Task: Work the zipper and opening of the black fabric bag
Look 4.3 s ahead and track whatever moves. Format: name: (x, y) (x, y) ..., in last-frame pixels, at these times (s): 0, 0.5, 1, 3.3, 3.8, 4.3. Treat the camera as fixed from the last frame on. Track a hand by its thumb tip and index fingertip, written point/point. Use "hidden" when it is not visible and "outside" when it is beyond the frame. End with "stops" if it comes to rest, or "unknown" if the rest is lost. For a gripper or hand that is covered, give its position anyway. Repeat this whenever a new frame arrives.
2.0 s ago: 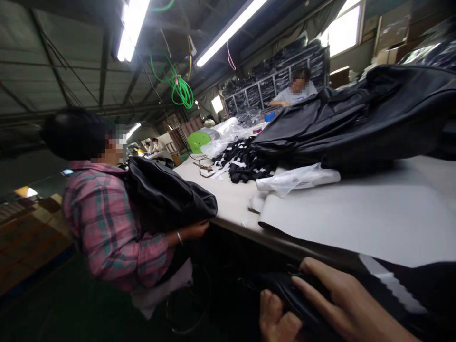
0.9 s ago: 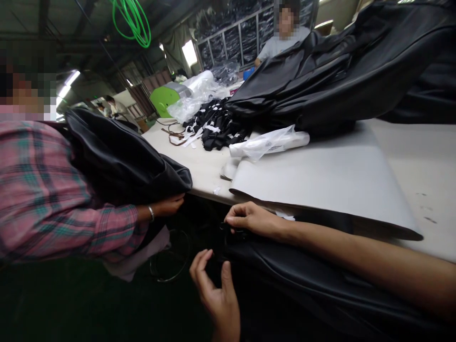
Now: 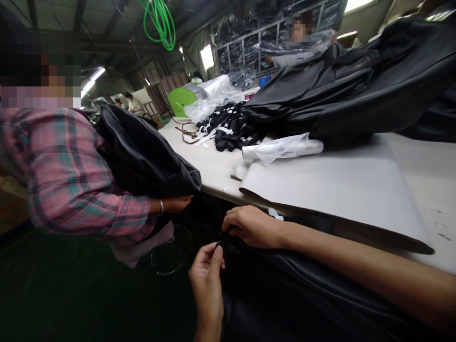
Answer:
black fabric zippered bag: (313, 299) (316, 300) (326, 303) (340, 314) (382, 301) (405, 317)
right hand: (232, 234)/(223, 232) (233, 237)/(229, 243) (237, 235)/(226, 245) (272, 228)/(260, 224) (262, 211)/(250, 207) (271, 202)/(258, 203)

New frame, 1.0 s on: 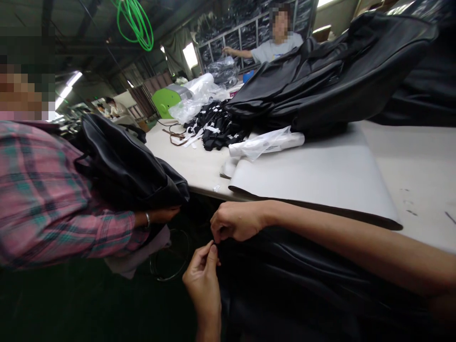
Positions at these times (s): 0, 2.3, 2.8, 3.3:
black fabric zippered bag: (313, 290) (328, 298) (364, 280) (379, 293)
right hand: (229, 235)/(218, 246) (262, 224)/(250, 221) (251, 208)/(240, 205) (255, 200)/(244, 202)

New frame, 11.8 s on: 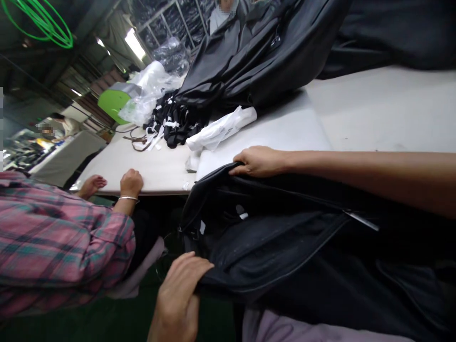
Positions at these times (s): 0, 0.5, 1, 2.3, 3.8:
black fabric zippered bag: (299, 247) (291, 244) (286, 243) (293, 260) (308, 257)
left hand: (191, 283)/(212, 272) (237, 280)/(251, 267) (249, 300)/(252, 284) (216, 274)/(244, 274) (250, 291)/(253, 256)
right hand: (230, 173)/(240, 173) (228, 176)/(236, 179) (227, 178)/(235, 182) unknown

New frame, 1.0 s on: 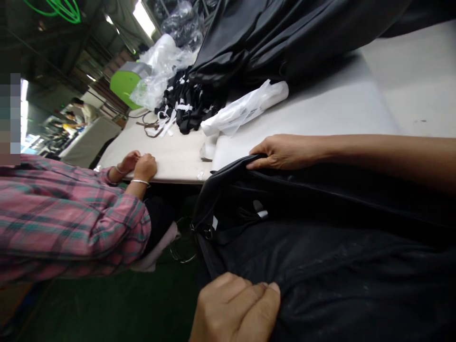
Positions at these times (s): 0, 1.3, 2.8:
black fabric zippered bag: (324, 252) (339, 277) (341, 263)
left hand: (278, 316)/(280, 294) (237, 277)/(272, 282) (283, 310)/(284, 265)

